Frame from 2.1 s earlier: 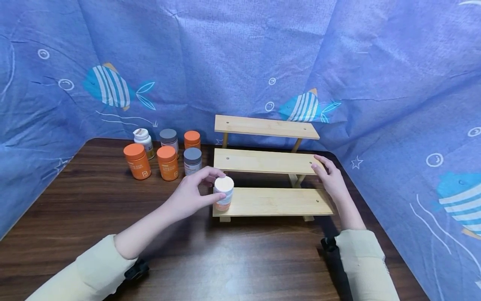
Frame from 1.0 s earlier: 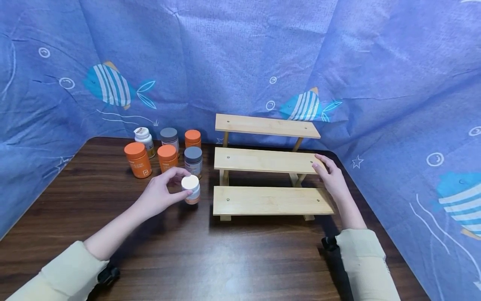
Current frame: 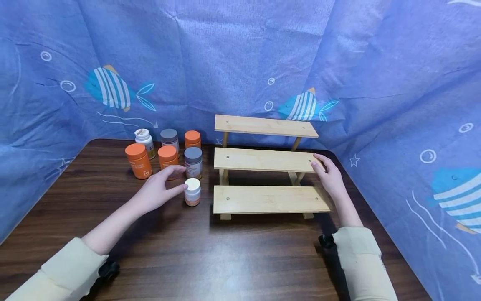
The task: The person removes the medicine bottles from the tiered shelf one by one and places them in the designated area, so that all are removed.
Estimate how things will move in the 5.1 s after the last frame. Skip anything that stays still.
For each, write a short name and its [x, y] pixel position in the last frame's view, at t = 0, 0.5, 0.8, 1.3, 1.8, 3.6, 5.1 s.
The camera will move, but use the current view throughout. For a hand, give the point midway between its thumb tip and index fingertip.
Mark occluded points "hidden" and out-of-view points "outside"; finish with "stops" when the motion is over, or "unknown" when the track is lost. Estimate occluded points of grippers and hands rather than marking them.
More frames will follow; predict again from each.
small white bottle with peach label: [192, 191] [192, 191] [192, 191] [192, 191] [192, 191] [316, 191] [311, 190]
gray-capped bottle: [193, 162] [193, 162] [193, 162] [193, 162] [193, 162] [187, 153] [300, 148]
orange bottle: [169, 159] [169, 159] [169, 159] [169, 159] [169, 159] [170, 168] [282, 147]
large orange bottle: [138, 161] [138, 161] [138, 161] [138, 161] [138, 161] [138, 161] [256, 143]
left hand: [185, 178] [169, 163] [166, 170] [165, 176] unknown
right hand: [315, 158] [310, 153] [287, 166] [266, 181] unknown

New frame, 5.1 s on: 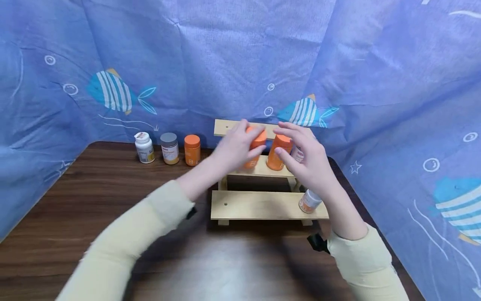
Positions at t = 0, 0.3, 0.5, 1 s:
gray-capped bottle: [170, 148] [170, 148] [170, 148] [162, 139]
left hand: [262, 138] [213, 128] [174, 129] [169, 133]
right hand: [277, 141] [227, 143] [175, 137] [186, 143]

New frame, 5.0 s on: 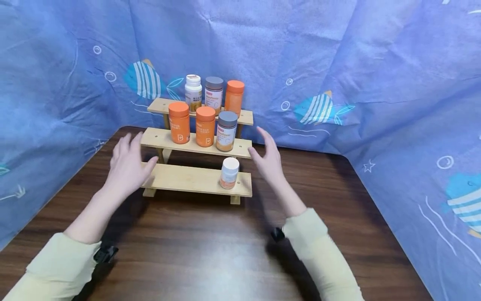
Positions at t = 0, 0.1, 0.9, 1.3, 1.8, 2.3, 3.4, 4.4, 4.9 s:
small white bottle with peach label: [229, 173] [229, 173] [229, 173] [227, 174] [226, 175] [226, 175] [224, 182] stops
gray-capped bottle: [226, 131] [226, 131] [226, 131] [226, 131] [233, 131] [234, 134] [232, 138] stops
large orange bottle: [180, 122] [180, 122] [180, 122] [184, 122] [179, 111] [179, 111] [182, 127] stops
left hand: [155, 140] [168, 132] [210, 113] [185, 114] [216, 112] [217, 120] [140, 171] [186, 161] [190, 164]
right hand: [249, 135] [242, 131] [242, 134] [222, 169] [238, 134] [242, 138] [239, 190] [291, 174] unknown

